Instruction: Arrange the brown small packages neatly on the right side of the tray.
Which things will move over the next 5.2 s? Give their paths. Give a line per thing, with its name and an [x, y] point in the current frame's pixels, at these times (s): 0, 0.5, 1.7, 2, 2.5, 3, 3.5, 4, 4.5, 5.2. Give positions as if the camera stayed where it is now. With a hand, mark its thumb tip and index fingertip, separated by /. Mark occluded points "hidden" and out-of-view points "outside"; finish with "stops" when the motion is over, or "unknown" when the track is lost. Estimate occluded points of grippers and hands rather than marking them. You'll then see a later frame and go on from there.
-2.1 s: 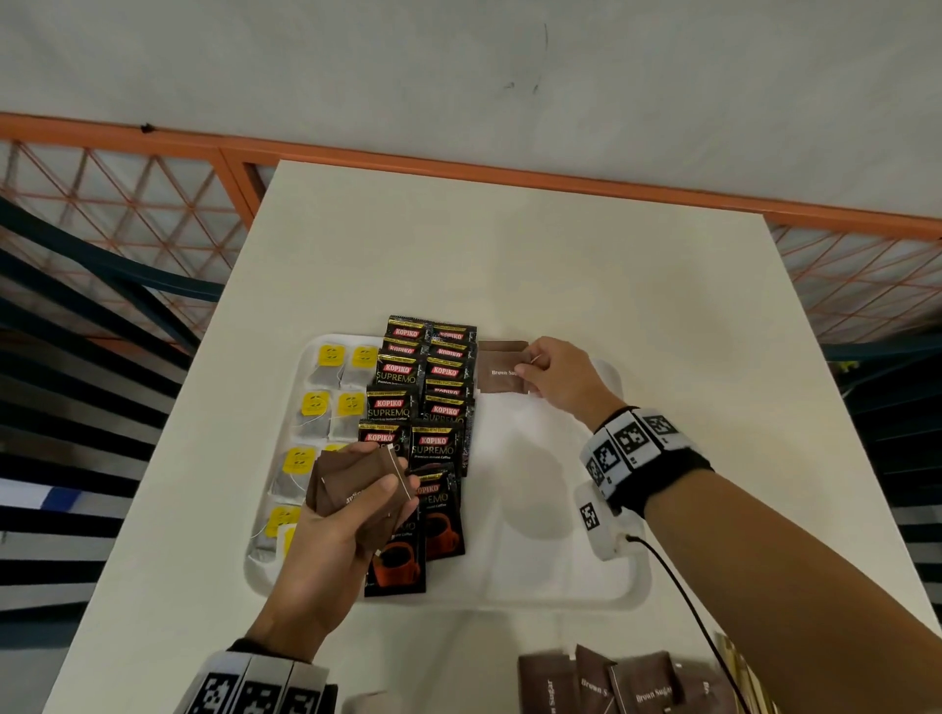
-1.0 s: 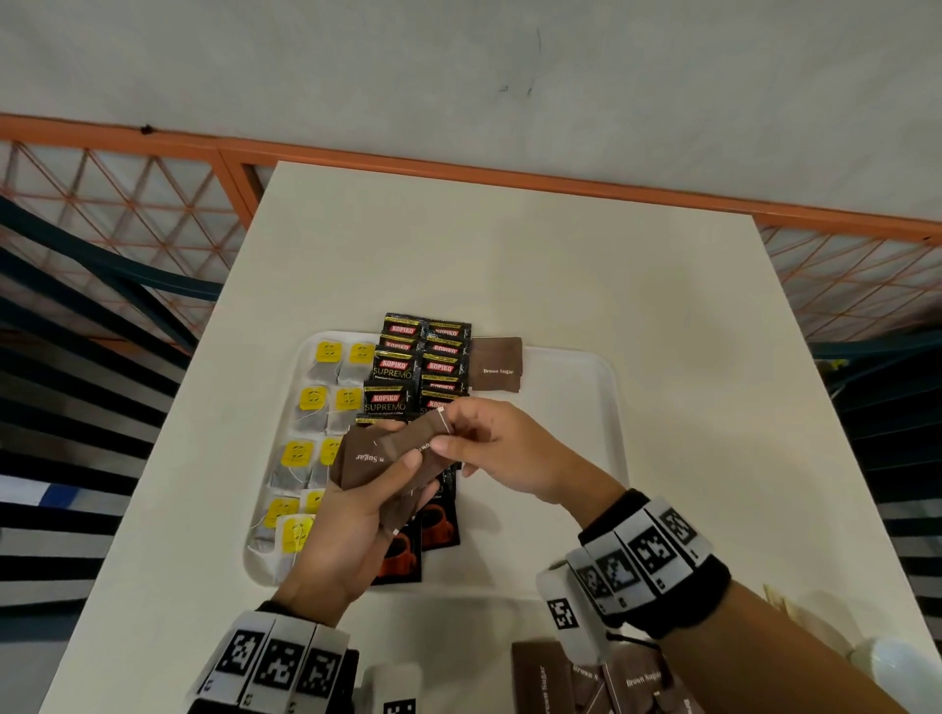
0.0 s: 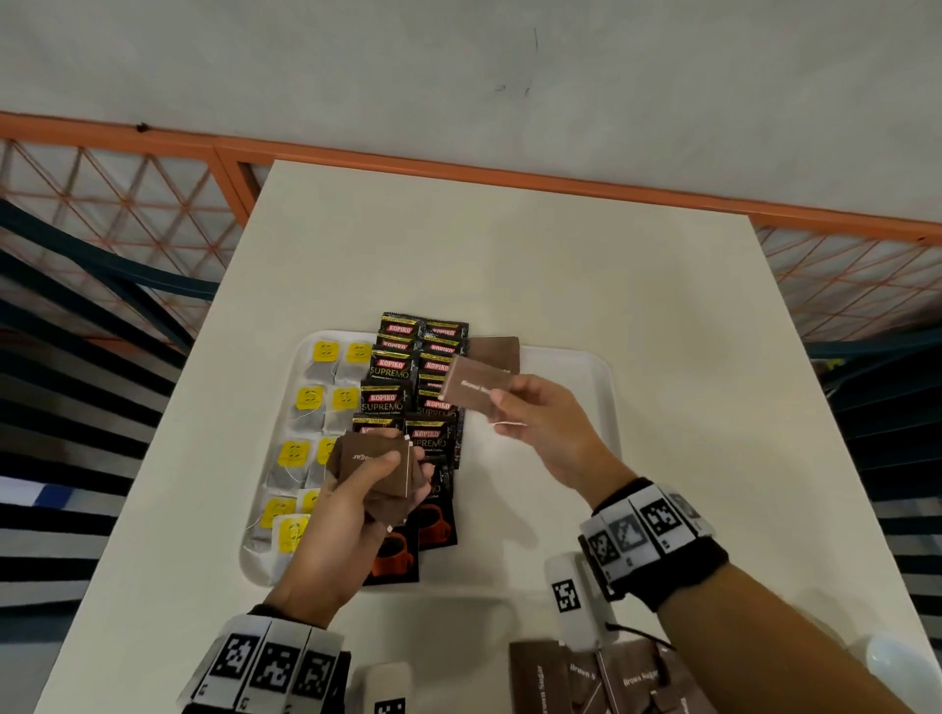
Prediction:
stack of brown sugar packets: [375, 471] [373, 481] [371, 467] [366, 461] [364, 471] [381, 477] [394, 475] [391, 481] [379, 488] [380, 487]
brown sugar packet: [475, 386] [491, 385] [493, 379] [493, 379] [493, 379] [493, 379] hidden hidden hidden hidden
brown sugar packet: hidden [386, 462] [428, 457] [424, 452] [501, 400] [491, 400] stops
brown sugar packet: hidden hidden hidden hidden hidden [399, 461] [421, 453] [427, 451] [477, 431] [487, 417]
left hand: [395, 454]/[402, 433] [389, 465]/[398, 437] [411, 455]/[400, 425] [402, 454]/[392, 423] [362, 448]/[385, 423] [391, 456]/[400, 434] [417, 453]/[421, 430] [399, 446]/[415, 429] [388, 460]/[405, 442] [385, 477]/[406, 449]
right hand: [492, 394]/[492, 389] [506, 383]/[514, 377] [469, 436]/[435, 430] [456, 435]/[441, 437] [521, 403]/[517, 399] [509, 398]/[522, 396] [443, 425]/[442, 436] [440, 478]/[427, 458] [495, 440]/[505, 411] [506, 410]/[526, 391]

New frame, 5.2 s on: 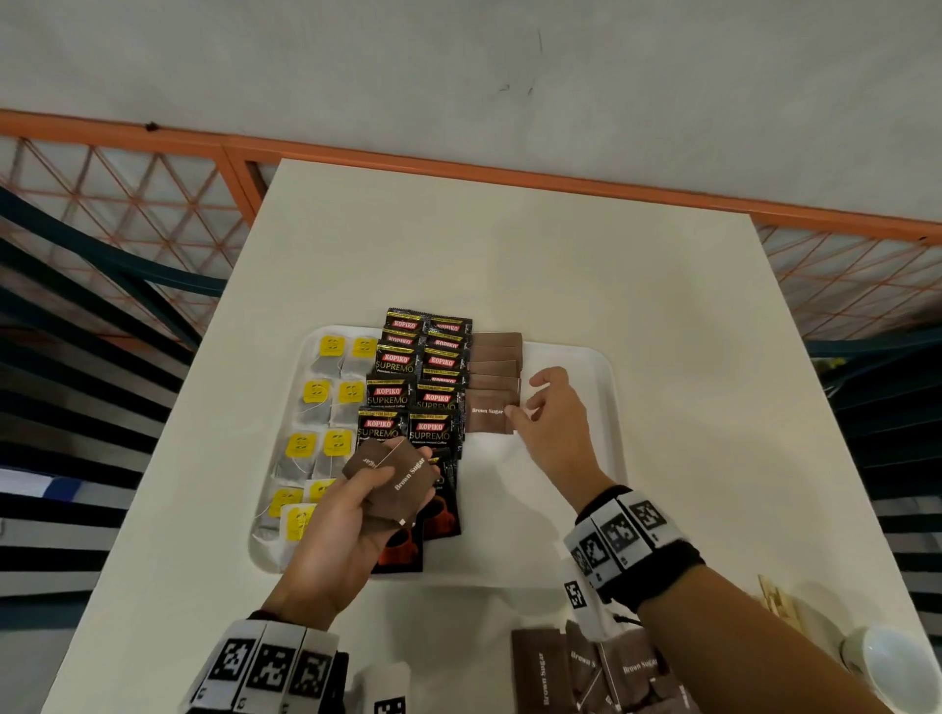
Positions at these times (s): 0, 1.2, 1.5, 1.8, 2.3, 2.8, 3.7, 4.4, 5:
stack of brown sugar packets: [386, 477] [369, 486] [372, 490] [389, 491] [410, 499] [402, 503] [396, 523] [380, 511] hidden
brown sugar packet: [402, 480] [496, 431] [491, 427] [487, 428] [490, 429] [490, 429] [490, 429] hidden hidden
brown sugar packet: hidden hidden hidden hidden [431, 471] [447, 483] [484, 451] stops
brown sugar packet: hidden hidden hidden hidden hidden hidden [405, 526] [461, 490] [482, 473]
left hand: [391, 468]/[411, 441] [389, 469]/[395, 449] [388, 475]/[398, 453] [393, 475]/[415, 446] [429, 480]/[431, 454] [435, 490]/[432, 444] [399, 505]/[422, 474] [402, 496]/[410, 466] [403, 510]/[430, 479]
right hand: [509, 404]/[528, 386] [514, 435]/[516, 436] [507, 430]/[510, 432] [505, 429]/[523, 423] [452, 468]/[446, 453] [488, 480]/[475, 472] [503, 445]/[514, 439] [486, 489]/[473, 485] [506, 457]/[515, 461]

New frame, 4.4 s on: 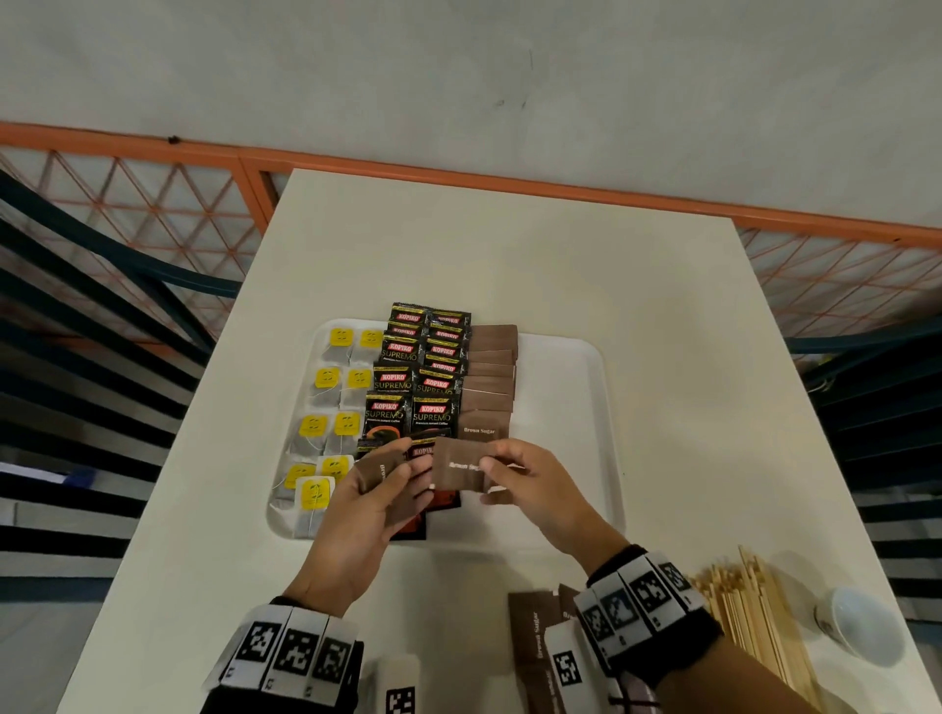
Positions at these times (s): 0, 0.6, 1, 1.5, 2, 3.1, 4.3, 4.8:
brown sugar packet: [461, 464] [481, 450] [482, 445] [482, 445] [482, 445] hidden hidden hidden
brown sugar packet: hidden [406, 503] [444, 487] [483, 478] stops
pile of brown sugar packets: [537, 640] [537, 640] [537, 640] [537, 640] [537, 640] [577, 653] [486, 627] [466, 642]
brown sugar packet: hidden hidden hidden hidden hidden hidden outside [580, 665]
left hand: [407, 466]/[414, 439] [408, 477]/[433, 450] [427, 480]/[421, 461] [413, 486]/[420, 470] [459, 579]/[470, 568] [552, 693]/[548, 616] [518, 611]/[536, 605] [507, 627]/[509, 603]
right hand: [484, 462]/[472, 460] [502, 435]/[511, 439] [462, 493]/[455, 490] [506, 483]/[498, 482] [545, 491]/[552, 496] [609, 669]/[603, 631] [509, 654]/[496, 564] [569, 685]/[559, 605]

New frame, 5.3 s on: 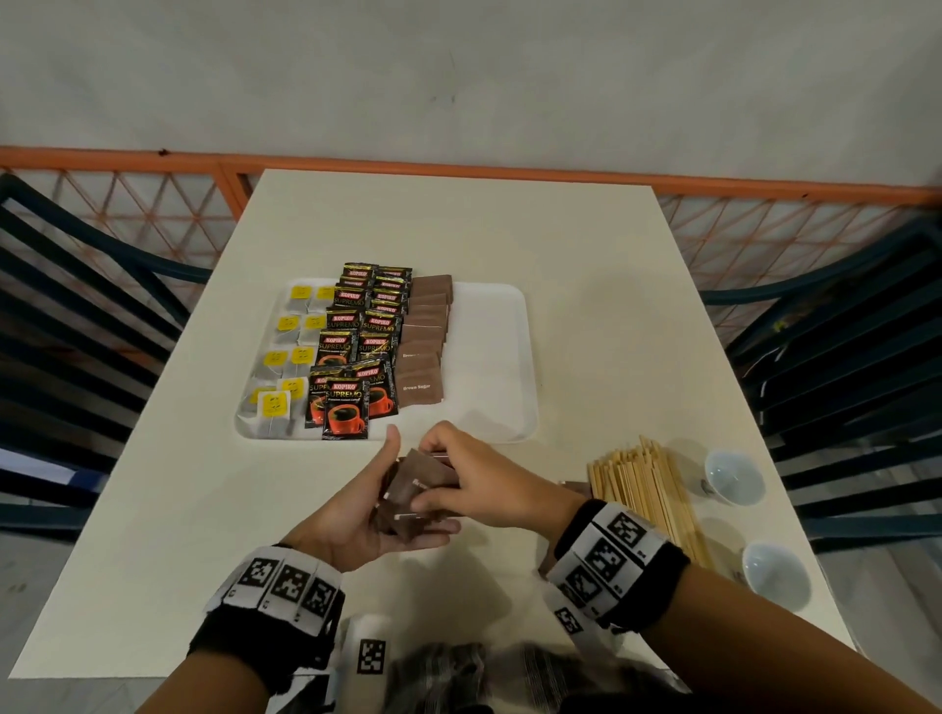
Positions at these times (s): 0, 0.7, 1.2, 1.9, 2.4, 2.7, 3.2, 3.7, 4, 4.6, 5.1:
pile of brown sugar packets: [411, 493] [407, 484] [411, 481] [410, 486] [385, 443] [330, 415] [280, 416] [275, 421] [278, 412] [314, 403] [319, 403]
brown sugar packet: [424, 480] [403, 491] [406, 492] hidden hidden hidden hidden hidden hidden hidden hidden
small bunch of brown sugar packets: [571, 493] [570, 535] [522, 505] [456, 450] hidden hidden hidden hidden hidden hidden hidden
brown sugar packet: hidden hidden hidden hidden hidden [351, 420] [384, 406] [416, 403] [415, 399] [401, 381] [401, 381]
brown sugar packet: hidden hidden hidden hidden hidden hidden [290, 422] [287, 429] [290, 420] [338, 410] [353, 413]
bunch of wooden stir sticks: [645, 498] [645, 498] [622, 518] [611, 484] stops
left hand: [405, 431]/[460, 486] [412, 450]/[455, 442] [423, 442]/[450, 442] [424, 447]/[453, 441] [388, 414]/[423, 402] [345, 393]/[372, 393] [289, 397]/[318, 387] [281, 401]/[315, 400] [287, 405]/[321, 394] [335, 383]/[360, 393] [341, 397]/[361, 386]
right hand: [410, 502]/[420, 460] [567, 562]/[573, 474] [516, 505]/[514, 477] [461, 453]/[450, 437] [393, 457]/[412, 371] [330, 439]/[371, 415] [389, 421]/[382, 420] [424, 398]/[420, 378] [424, 394]/[431, 372] [344, 418]/[360, 418] [377, 419]/[372, 419]

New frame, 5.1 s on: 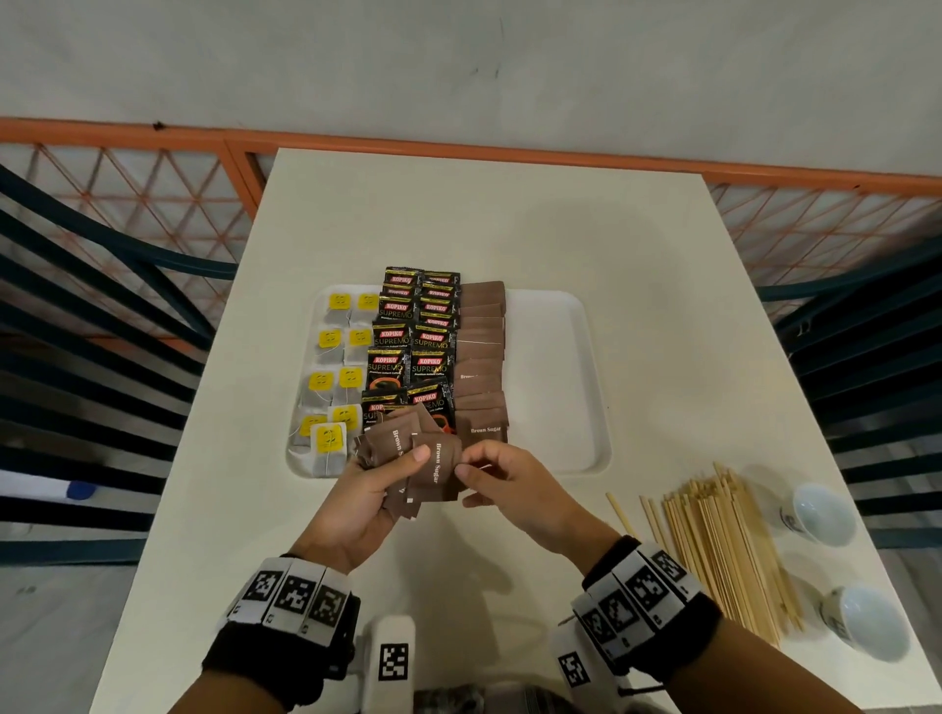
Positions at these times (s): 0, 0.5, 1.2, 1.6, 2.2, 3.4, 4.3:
pile of brown sugar packets: [400, 456] [388, 460] [394, 457] [392, 461] [381, 464] [400, 467] [384, 460]
brown sugar packet: [439, 467] [484, 441] [480, 446] hidden hidden hidden hidden
brown sugar packet: hidden hidden [427, 435] [435, 427] [484, 451] hidden [482, 458]
brown sugar packet: hidden hidden hidden hidden hidden [454, 450] [481, 428]
left hand: [424, 448]/[436, 427] [407, 442]/[409, 424] [401, 450]/[403, 416] [405, 454]/[412, 421] [403, 454]/[416, 427] [428, 453]/[429, 422] [392, 440]/[401, 409]
right hand: [457, 466]/[451, 465] [494, 433]/[482, 423] [478, 408]/[481, 412] [446, 433]/[454, 434] [493, 440]/[490, 433] [473, 436]/[469, 428] [495, 413]/[511, 394]

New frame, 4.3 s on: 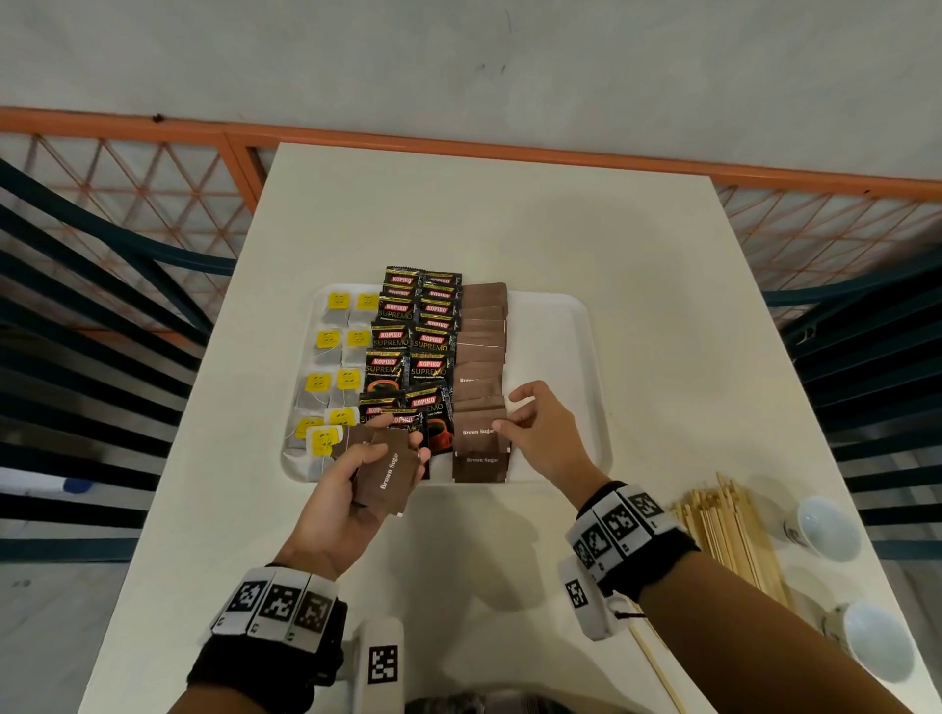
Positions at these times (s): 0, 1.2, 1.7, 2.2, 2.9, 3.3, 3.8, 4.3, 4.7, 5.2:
pile of brown sugar packets: [380, 467] [385, 435] [368, 442] [388, 440] [377, 438] [384, 437] [396, 424] [389, 424] [384, 422] [392, 415]
brown sugar packet: [389, 478] [450, 410] [480, 405] stops
brown sugar packet: hidden hidden hidden [397, 426] [471, 374] [478, 385] stops
brown sugar packet: hidden hidden hidden hidden hidden [387, 423] [421, 406] [466, 360] [477, 350] [477, 345]
brown sugar packet: hidden hidden hidden hidden hidden hidden hidden hidden [387, 418] [411, 406]
left hand: [389, 446]/[399, 414] [412, 428]/[408, 398] [379, 421]/[386, 395] [396, 429]/[404, 391] [389, 413]/[396, 389] [386, 427]/[399, 391] [424, 415]/[425, 392] [408, 402]/[415, 385] [385, 408]/[401, 382] [409, 408]/[412, 378]
right hand: [495, 419]/[511, 399] [472, 405]/[473, 400] [497, 399]/[506, 395] [489, 381]/[493, 382] [490, 369]/[491, 367] [495, 373]/[499, 368] [448, 381]/[443, 383] [483, 357]/[468, 345] [485, 341]/[487, 336] [486, 326]/[488, 325]

